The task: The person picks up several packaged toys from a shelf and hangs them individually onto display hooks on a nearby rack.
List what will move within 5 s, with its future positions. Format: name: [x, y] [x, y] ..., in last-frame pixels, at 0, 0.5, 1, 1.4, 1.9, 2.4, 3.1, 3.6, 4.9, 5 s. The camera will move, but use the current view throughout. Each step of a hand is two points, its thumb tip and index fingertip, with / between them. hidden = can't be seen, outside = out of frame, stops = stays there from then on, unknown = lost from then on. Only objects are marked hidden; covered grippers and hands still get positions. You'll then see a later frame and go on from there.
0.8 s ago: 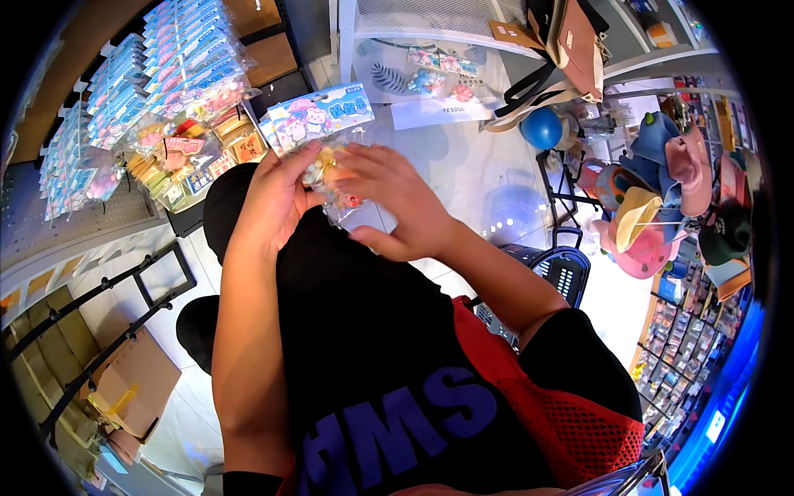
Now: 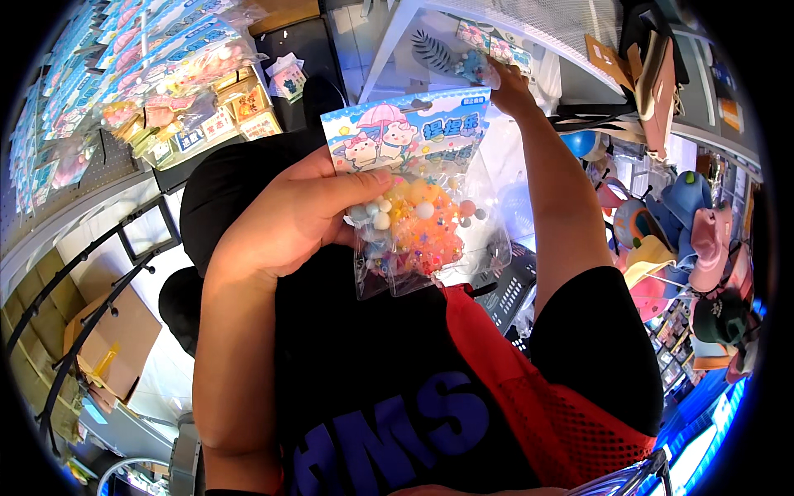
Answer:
packaged orange toy with beads: [416, 192] [437, 206] [428, 195] [404, 146] [411, 137] [261, 162] hidden hidden hidden hidden
packaged blue donut toy: [471, 56] [471, 56] [462, 39] [494, 51] [489, 120] [335, 261] [136, 295] [53, 309] [42, 306] [42, 312]
packaged pink toy with beads: [511, 62] [511, 62] [494, 48] [513, 49] hidden hidden [133, 481] hidden hidden hidden
left hand: [389, 173]/[398, 157] [413, 188]/[418, 171] [408, 178]/[414, 159] [390, 142]/[392, 127] [385, 123]/[404, 107] [257, 180]/[335, 145] [85, 270]/[112, 207] [45, 297]/[42, 247] [42, 291]/[41, 248] [41, 293]/[37, 254]
right hand: [477, 87]/[488, 56] [469, 81]/[476, 48] [475, 69]/[473, 49] [507, 74]/[509, 61] [505, 195]/[505, 153] [339, 315]/[326, 267] unknown

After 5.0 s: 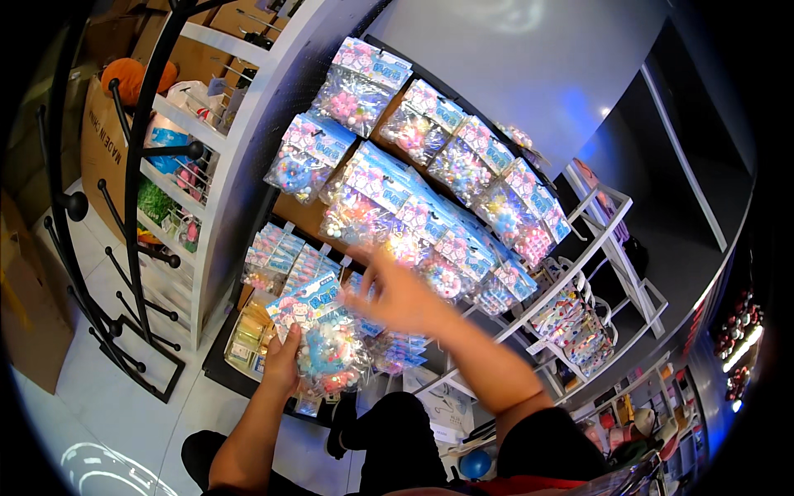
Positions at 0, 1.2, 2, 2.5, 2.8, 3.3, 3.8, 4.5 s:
packaged orange toy with beads: hidden [325, 352] [317, 352] [366, 275] [433, 133] [418, 123] [426, 127] hidden
packaged blue donut toy: [323, 336] [433, 140] [419, 124] [419, 124] hidden hidden hidden hidden
packaged blue grid toy: hidden hidden hidden [319, 355] [321, 352] [315, 349] [327, 352] [434, 135]
right hand: [352, 285]/[364, 245] [460, 136]/[473, 116] [368, 193]/[387, 170] [397, 254]/[398, 227] [475, 121]/[475, 110] [433, 137]/[446, 111] [339, 320]/[344, 274] [473, 107]/[470, 106]

